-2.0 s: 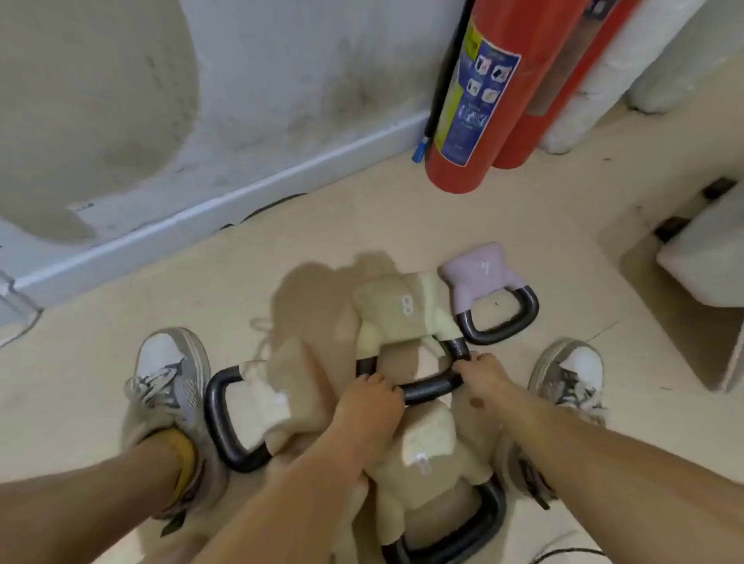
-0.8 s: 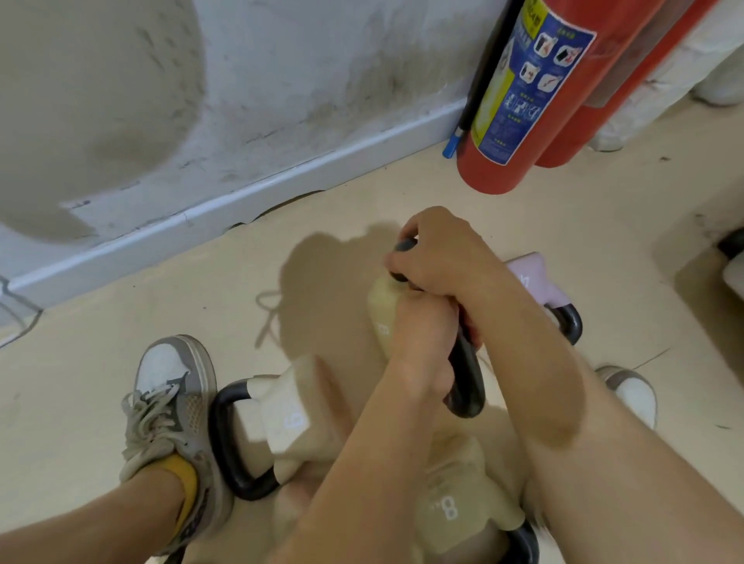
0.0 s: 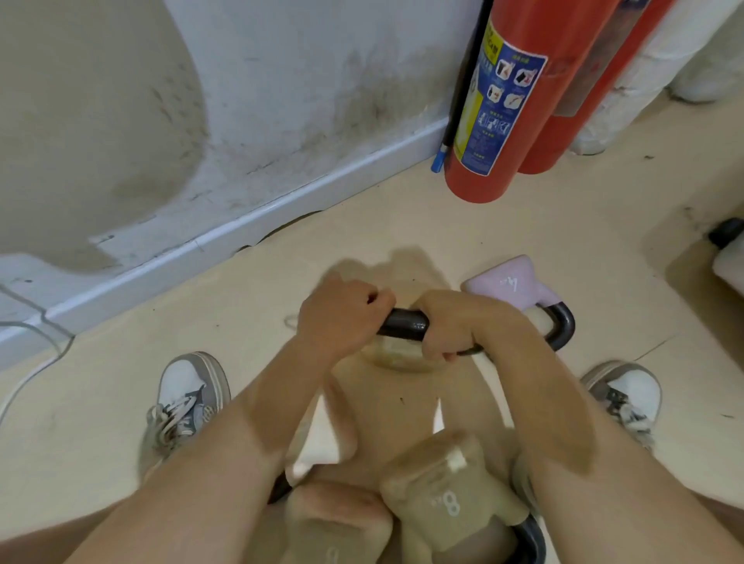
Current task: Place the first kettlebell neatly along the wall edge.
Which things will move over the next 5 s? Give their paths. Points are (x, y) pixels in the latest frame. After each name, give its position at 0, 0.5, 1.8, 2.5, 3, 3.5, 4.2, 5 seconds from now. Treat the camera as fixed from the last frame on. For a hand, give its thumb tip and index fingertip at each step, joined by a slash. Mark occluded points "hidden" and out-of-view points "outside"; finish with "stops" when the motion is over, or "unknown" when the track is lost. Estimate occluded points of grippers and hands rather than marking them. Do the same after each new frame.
olive 8 kg kettlebell: (401, 337) (384, 322) (260, 246) (261, 249) (258, 251) (257, 251) (262, 253) (262, 253)
cream 6 kg kettlebell: (316, 440) (316, 440) (316, 440) (316, 440) (316, 440) (316, 440) (316, 440) (309, 418)
left hand: (382, 289)/(368, 316) (379, 326)/(386, 313) (264, 212)/(262, 211) (236, 194)/(240, 207) (233, 195)/(241, 214) (270, 232)/(255, 246) (284, 370)/(274, 384) (229, 468)/(238, 465)
right hand: (438, 354)/(422, 349) (365, 286)/(374, 329) (233, 242)/(236, 242) (268, 284)/(266, 277) (262, 291)/(258, 286) (260, 292)/(249, 265) (328, 339)/(314, 331) (238, 462)/(244, 453)

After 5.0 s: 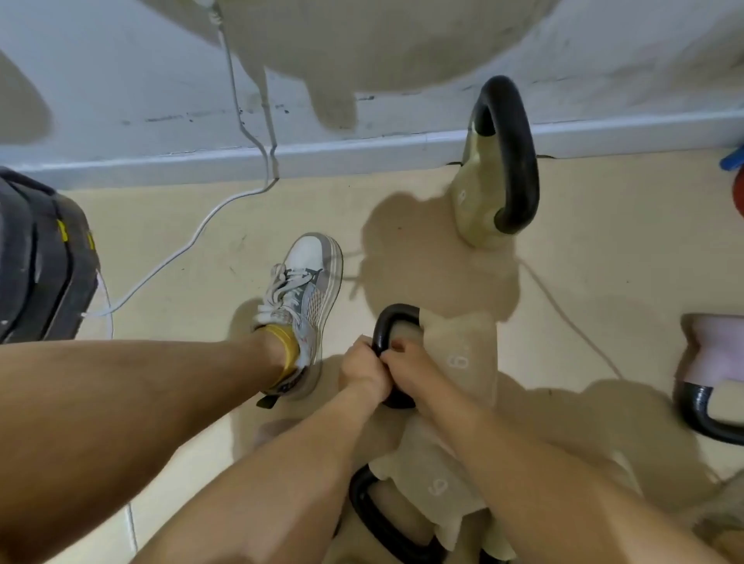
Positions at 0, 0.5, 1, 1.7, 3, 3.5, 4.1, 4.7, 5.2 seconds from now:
cream 6 kg kettlebell: (442, 355) (453, 357) (547, 376) (481, 368) (407, 183) (413, 190) (413, 181) (415, 170) (416, 184)
left hand: (369, 358)/(376, 360) (406, 366)/(393, 365) (514, 311)/(526, 306) (491, 395)/(506, 395) (427, 158)/(426, 160) (426, 142)/(426, 149) (430, 132)/(424, 136) (431, 127)/(419, 141) (433, 138)/(411, 140)
right hand: (383, 359)/(382, 353) (392, 347)/(390, 353) (563, 311)/(551, 354) (528, 333)/(504, 333) (398, 190)/(398, 184) (400, 214)/(405, 214) (405, 209)/(402, 209) (421, 185)/(421, 192) (490, 177)/(496, 192)

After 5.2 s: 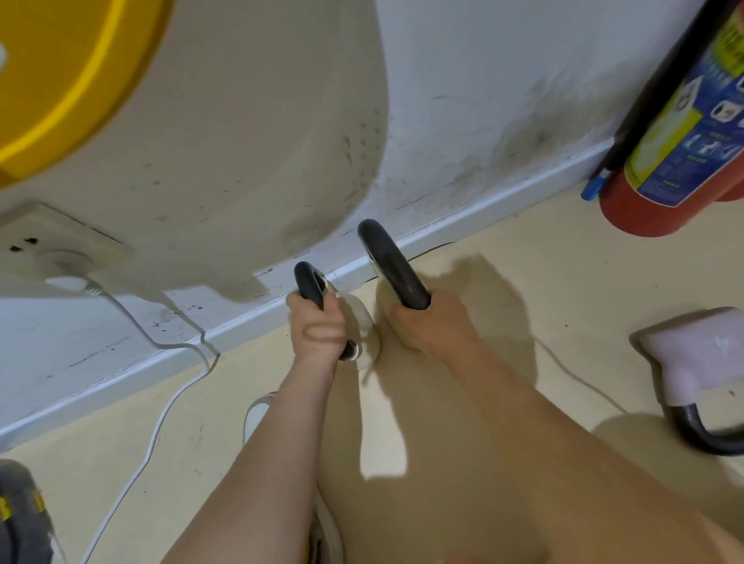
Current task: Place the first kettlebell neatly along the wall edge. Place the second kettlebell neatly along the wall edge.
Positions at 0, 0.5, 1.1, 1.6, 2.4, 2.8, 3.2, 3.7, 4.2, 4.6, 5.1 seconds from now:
cream 6 kg kettlebell: outside outside outside outside outside outside outside outside outside outside (302, 458)
left hand: (331, 289)/(314, 294) (409, 254)/(393, 259) (476, 487)/(461, 547) outside outside outside outside outside outside (413, 532)/outside (280, 419)/(302, 440)
right hand: (389, 309)/(401, 316) (386, 308)/(399, 319) (497, 475)/(474, 435) outside outside outside outside outside outside outside (283, 452)/(282, 467)

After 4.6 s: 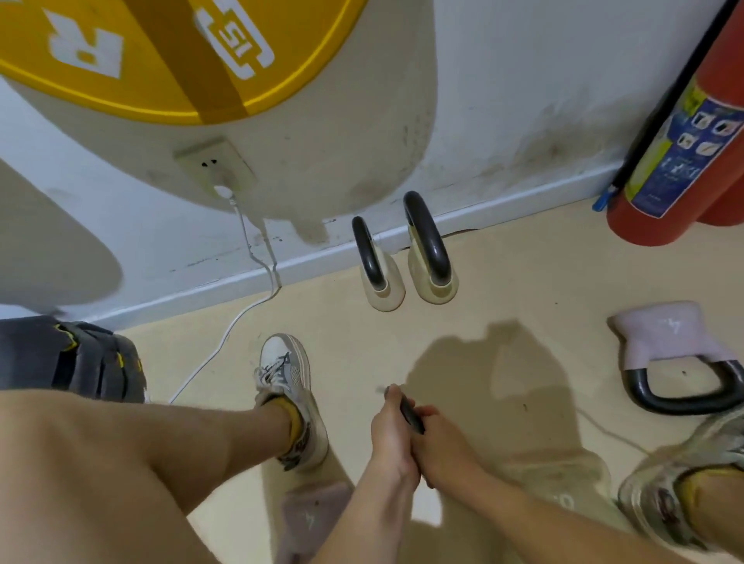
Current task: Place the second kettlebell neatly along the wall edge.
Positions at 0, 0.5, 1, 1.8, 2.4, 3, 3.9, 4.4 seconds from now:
cream 6 kg kettlebell: (407, 421) (340, 339) (323, 288) (326, 281) (325, 280) (332, 278) stops
left hand: (404, 389)/(417, 408) (328, 310)/(341, 320) (319, 266)/(320, 272) (321, 256)/(317, 254) (319, 257)/(315, 252) (326, 253)/(325, 251) (359, 226)/(361, 248) (359, 258)/(367, 266)
right hand: (397, 414)/(400, 425) (328, 325)/(324, 342) (306, 305)/(313, 298) (308, 304)/(308, 295) (320, 295)/(322, 291) (326, 296)/(330, 290) (361, 266)/(368, 268) (370, 292)/(374, 279)

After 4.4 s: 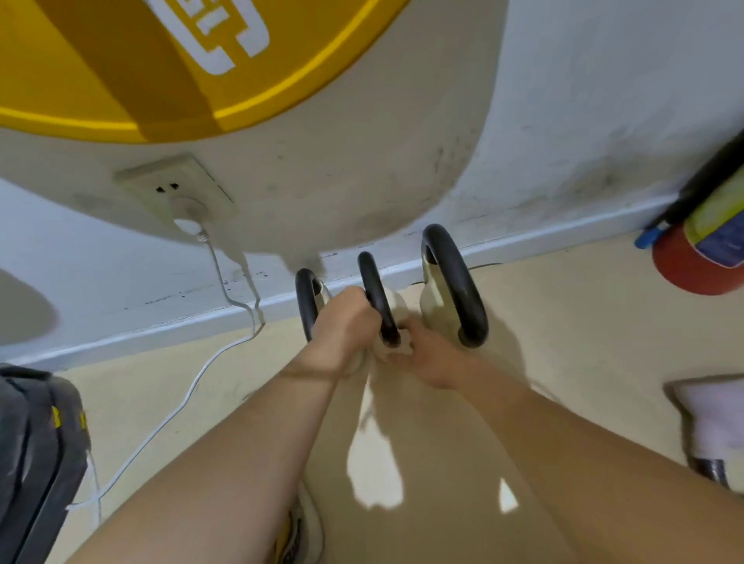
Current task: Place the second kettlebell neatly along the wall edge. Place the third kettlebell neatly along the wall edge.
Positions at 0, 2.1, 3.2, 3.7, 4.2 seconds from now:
lilac 4 kg kettlebell: hidden outside outside outside (321, 551)
left hand: (368, 309)/(378, 319) outside outside outside (302, 526)/(330, 515)
right hand: (382, 355)/(386, 333) outside outside outside (286, 505)/(303, 532)

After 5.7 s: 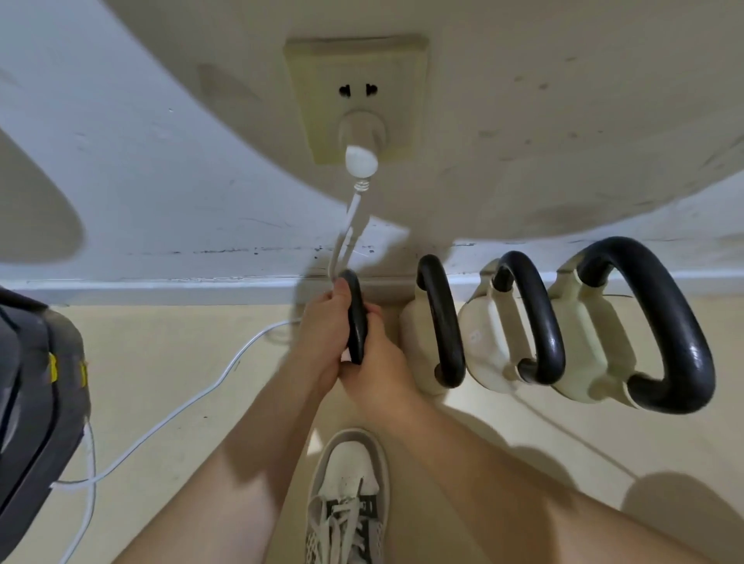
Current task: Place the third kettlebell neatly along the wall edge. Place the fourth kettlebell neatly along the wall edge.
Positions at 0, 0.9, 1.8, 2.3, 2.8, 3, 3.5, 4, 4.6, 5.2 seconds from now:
cream 6 kg kettlebell: (432, 329) (432, 329) (429, 327) (425, 325) (425, 324) (429, 331) (430, 346) stops
lilac 4 kg kettlebell: (356, 323) (347, 317) (353, 324) (352, 323) (354, 324) (355, 329) (365, 350) stops
left hand: (344, 277)/(369, 295) (336, 284)/(349, 309) (333, 292)/(354, 305) (337, 304)/(348, 293) (345, 326)/(356, 300) (355, 330)/(349, 334) (593, 388)/(593, 442) unknown
right hand: (331, 355)/(352, 301) (321, 371)/(318, 373) (431, 358)/(452, 380) (411, 349)/(442, 376) (417, 352)/(434, 370) (441, 371)/(460, 394) outside outside outside outside

